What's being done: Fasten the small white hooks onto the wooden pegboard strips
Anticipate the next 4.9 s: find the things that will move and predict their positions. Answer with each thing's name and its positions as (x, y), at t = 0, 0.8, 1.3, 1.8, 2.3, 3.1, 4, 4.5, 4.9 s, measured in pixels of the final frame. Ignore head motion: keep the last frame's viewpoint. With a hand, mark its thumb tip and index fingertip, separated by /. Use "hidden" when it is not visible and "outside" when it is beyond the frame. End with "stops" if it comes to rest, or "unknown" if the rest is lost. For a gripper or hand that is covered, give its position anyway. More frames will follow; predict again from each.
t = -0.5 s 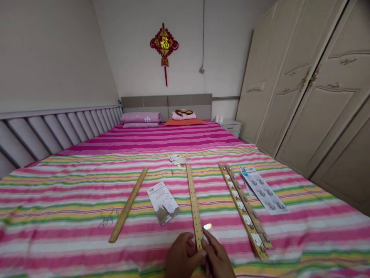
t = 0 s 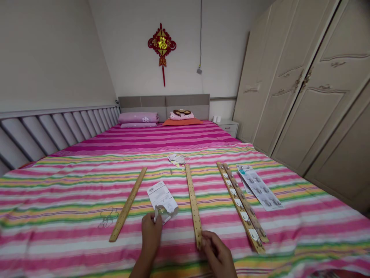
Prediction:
torn white hook package: (164, 208) (165, 235) (169, 242) (175, 244) (178, 249) (175, 248) (178, 251) (182, 257) (178, 255)
right hand: (202, 239)/(200, 235) (178, 235)/(177, 239) (179, 239)/(178, 243) (182, 238)/(181, 240) (184, 237)/(188, 242) (184, 235)/(185, 242) (186, 235)/(190, 250) (185, 238)/(189, 252) (185, 242)/(187, 255)

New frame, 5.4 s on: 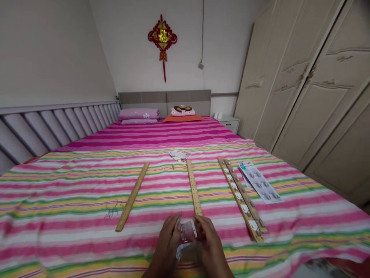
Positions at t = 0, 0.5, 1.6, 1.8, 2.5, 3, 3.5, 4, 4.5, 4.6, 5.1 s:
torn white hook package: (186, 242) (182, 244) (160, 210) (157, 206) (151, 209) stops
small clear adhesive hook: hidden hidden (206, 212) (207, 213) (197, 224) (198, 228) (201, 235) (200, 236) (199, 240) (200, 239) (202, 237)
right hand: (197, 240)/(190, 222) (189, 233)/(181, 222) (212, 208)/(211, 214) (212, 210)/(211, 215) (205, 240)/(197, 231) (204, 239)/(203, 225) (207, 225)/(206, 231) (203, 231)/(202, 237) (203, 232)/(203, 243) (204, 232)/(205, 243) (205, 232)/(208, 243)

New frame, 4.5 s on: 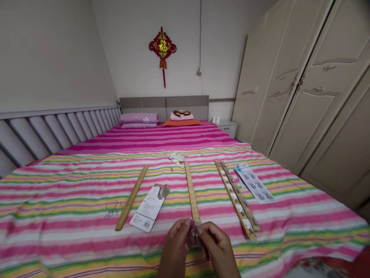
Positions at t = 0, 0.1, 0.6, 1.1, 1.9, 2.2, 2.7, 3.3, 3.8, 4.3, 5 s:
small clear adhesive hook: (194, 233) (194, 233) (196, 231) (195, 232) (195, 232) (195, 232) (194, 224) (196, 231) (195, 231) (199, 232) (199, 235)
left hand: (191, 219)/(194, 226) (191, 219)/(194, 226) (192, 219)/(196, 224) (192, 219)/(193, 224) (193, 220)/(196, 222) (192, 220)/(195, 222) (189, 210)/(193, 215) (191, 214)/(189, 219) (189, 214)/(188, 219) (193, 218)/(191, 225) (192, 220)/(190, 223)
right hand: (198, 226)/(198, 237) (198, 226)/(199, 237) (199, 226)/(202, 237) (198, 224)/(200, 236) (197, 224)/(199, 236) (197, 224)/(198, 236) (196, 216)/(199, 226) (198, 220)/(201, 230) (196, 220)/(200, 229) (199, 219)/(201, 228) (198, 223)/(201, 232)

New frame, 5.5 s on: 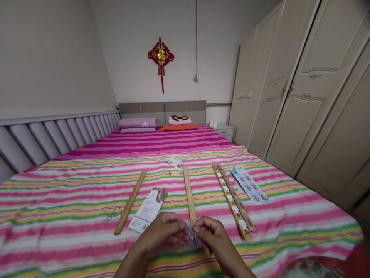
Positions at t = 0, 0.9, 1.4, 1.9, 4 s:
small clear adhesive hook: (194, 236) (195, 229) (193, 218) (190, 202) (184, 163)
left hand: (188, 223)/(188, 229) (188, 218)/(186, 222) (189, 209)/(189, 213) unknown
right hand: (193, 226)/(196, 234) (194, 220)/(194, 226) (193, 210)/(193, 209) (192, 200)/(190, 196) (188, 164)/(188, 166)

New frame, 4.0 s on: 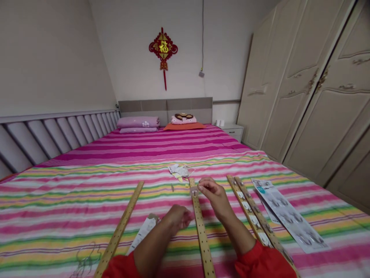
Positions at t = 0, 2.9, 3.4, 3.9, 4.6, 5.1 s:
torn white hook package: (142, 236) (142, 236) (142, 236) (142, 236) (148, 252) (155, 242)

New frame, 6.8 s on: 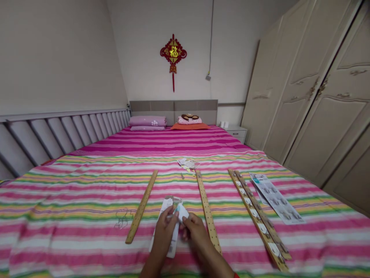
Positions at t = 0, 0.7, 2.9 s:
torn white hook package: (168, 226) (169, 228) (180, 218)
torn scrap of card backing: (182, 212) (184, 169) (184, 169)
left hand: (176, 213)/(174, 208) (178, 188)/(170, 183) (179, 200)/(177, 194)
right hand: (182, 214)/(184, 220) (178, 228)/(181, 223) (179, 213)/(176, 202)

